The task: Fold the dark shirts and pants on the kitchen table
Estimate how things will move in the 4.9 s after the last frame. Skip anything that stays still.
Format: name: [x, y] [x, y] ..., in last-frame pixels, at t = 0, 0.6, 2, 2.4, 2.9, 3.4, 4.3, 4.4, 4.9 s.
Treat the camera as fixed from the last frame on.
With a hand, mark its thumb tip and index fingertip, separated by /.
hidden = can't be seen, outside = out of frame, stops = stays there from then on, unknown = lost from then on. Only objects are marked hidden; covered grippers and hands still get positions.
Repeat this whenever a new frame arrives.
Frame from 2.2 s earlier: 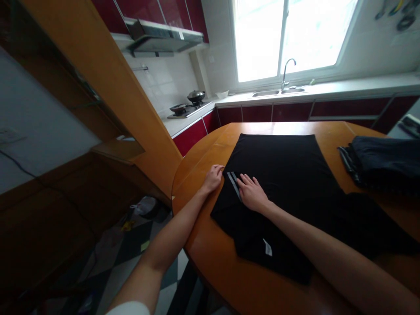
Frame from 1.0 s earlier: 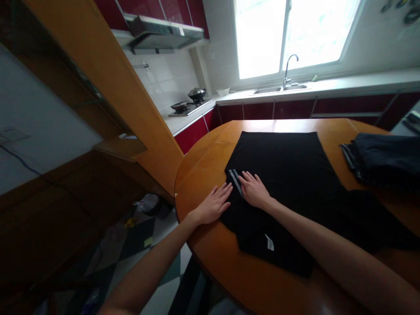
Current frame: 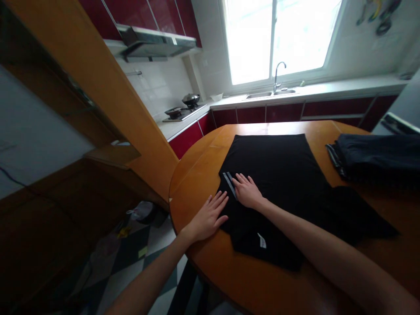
black polo shirt with gray stripes: [274, 189] [266, 182] [258, 186] [258, 183] [260, 185] stops
left hand: [228, 217]/[231, 198] [261, 186]/[268, 177] [306, 196]/[308, 186] [300, 195]/[304, 185] [316, 223]/[335, 215] [295, 189]/[299, 184] [309, 210]/[323, 206] [314, 229]/[336, 222] [315, 263]/[350, 264]
right hand: [235, 188]/[231, 179] [268, 155]/[262, 150] [320, 170]/[314, 172] [319, 177]/[320, 180] [320, 176]/[321, 180] [319, 175]/[322, 180] [317, 181]/[322, 180] [322, 178]/[324, 178] [295, 183]/[295, 170]

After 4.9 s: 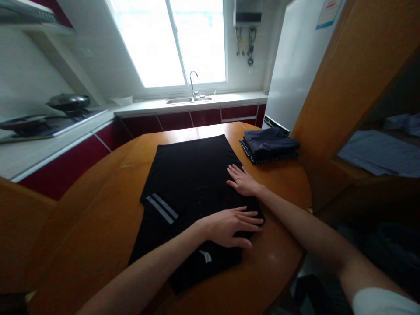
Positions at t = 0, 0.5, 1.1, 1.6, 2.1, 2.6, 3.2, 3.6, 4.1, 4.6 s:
left hand: [252, 250]/[270, 233] [241, 206]/[240, 189] [224, 190]/[229, 190] [227, 190]/[234, 185] [237, 204]/[238, 188] [185, 162]/[189, 156] [176, 198]/[171, 186] [167, 196]/[157, 188] [159, 195]/[148, 189] [196, 274]/[202, 235]
right hand: [227, 182]/[225, 170] [235, 174]/[230, 167] [254, 213]/[256, 208] [262, 206]/[266, 213] [241, 176]/[242, 166] [225, 188]/[227, 174] [226, 185]/[229, 171] [230, 181]/[232, 168] [234, 179]/[236, 167] [228, 272]/[211, 238]

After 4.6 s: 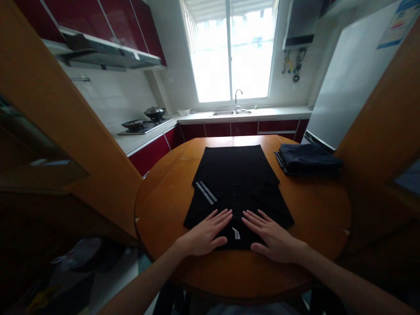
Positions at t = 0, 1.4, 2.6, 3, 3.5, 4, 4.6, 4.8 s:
left hand: [227, 241]/[235, 215] [218, 199]/[218, 203] [218, 215]/[219, 209] [219, 246]/[230, 234] [221, 235]/[232, 225] [219, 212]/[220, 206] [237, 232]/[240, 210] [233, 236]/[235, 211]
right hand: [251, 249]/[241, 220] [253, 198]/[252, 194] [257, 213]/[255, 208] [260, 244]/[257, 242] [256, 241]/[246, 231] [250, 208]/[251, 207] [239, 232]/[235, 209] [241, 236]/[239, 211]

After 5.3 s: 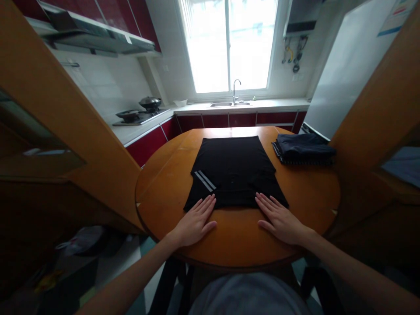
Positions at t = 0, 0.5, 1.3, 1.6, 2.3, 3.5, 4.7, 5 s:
left hand: [216, 222]/[218, 199] [223, 221]/[226, 198] [234, 211]/[233, 191] [231, 212]/[231, 191] [203, 205]/[222, 195] [236, 198]/[240, 184] [227, 203]/[233, 189] [205, 198]/[219, 190]
right hand: [258, 221]/[254, 198] [252, 214]/[246, 193] [237, 204]/[232, 192] [240, 209]/[235, 192] [264, 201]/[245, 194] [238, 199]/[235, 184] [245, 201]/[239, 193] [263, 198]/[248, 192]

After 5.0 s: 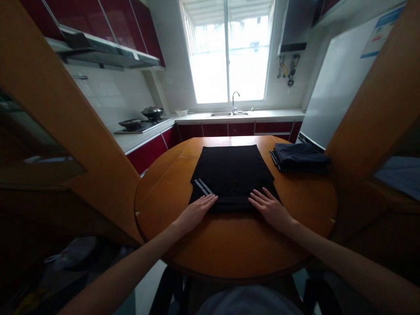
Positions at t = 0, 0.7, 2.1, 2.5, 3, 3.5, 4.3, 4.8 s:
black polo shirt with gray stripes: [232, 179] [232, 180] [233, 195] [233, 191] [232, 179] [232, 174] stops
left hand: [205, 206]/[219, 198] [190, 214]/[201, 207] [184, 247]/[196, 244] [188, 230]/[193, 230] [199, 182]/[197, 183] [204, 174]/[201, 175] [207, 168]/[205, 162] [220, 180]/[219, 171]
right hand: [262, 206]/[248, 200] [283, 208]/[270, 201] [296, 242]/[281, 238] [292, 226]/[285, 225] [267, 178]/[266, 181] [260, 172]/[260, 175] [254, 165]/[254, 163] [245, 178]/[248, 171]

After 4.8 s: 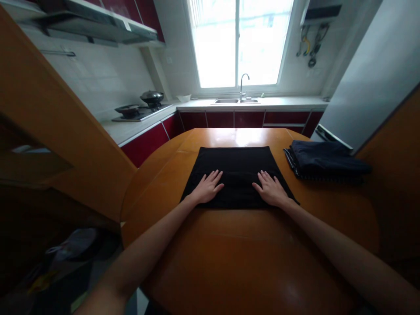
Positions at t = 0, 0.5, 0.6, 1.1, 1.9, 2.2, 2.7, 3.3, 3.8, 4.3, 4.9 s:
black polo shirt with gray stripes: [238, 178] [238, 176] [237, 177] [242, 207] [239, 204] [239, 202] [241, 201] [241, 204] [241, 205] [241, 206] [243, 211]
left hand: [223, 184]/[222, 172] [193, 208]/[202, 202] [192, 204]/[200, 201] [190, 215]/[194, 211] [201, 192]/[198, 193] [204, 189]/[203, 187] [239, 217]/[237, 196] [216, 227]/[217, 205] [188, 250]/[192, 222] [177, 243]/[194, 233] [176, 249]/[191, 237]
right hand: [254, 183]/[257, 173] [284, 205]/[278, 200] [287, 203]/[281, 202] [294, 220]/[293, 222] [279, 190]/[281, 193] [277, 189]/[279, 191] [246, 208]/[246, 192] [270, 219]/[265, 198] [295, 242]/[287, 218] [319, 243]/[295, 232] [321, 255]/[302, 241]

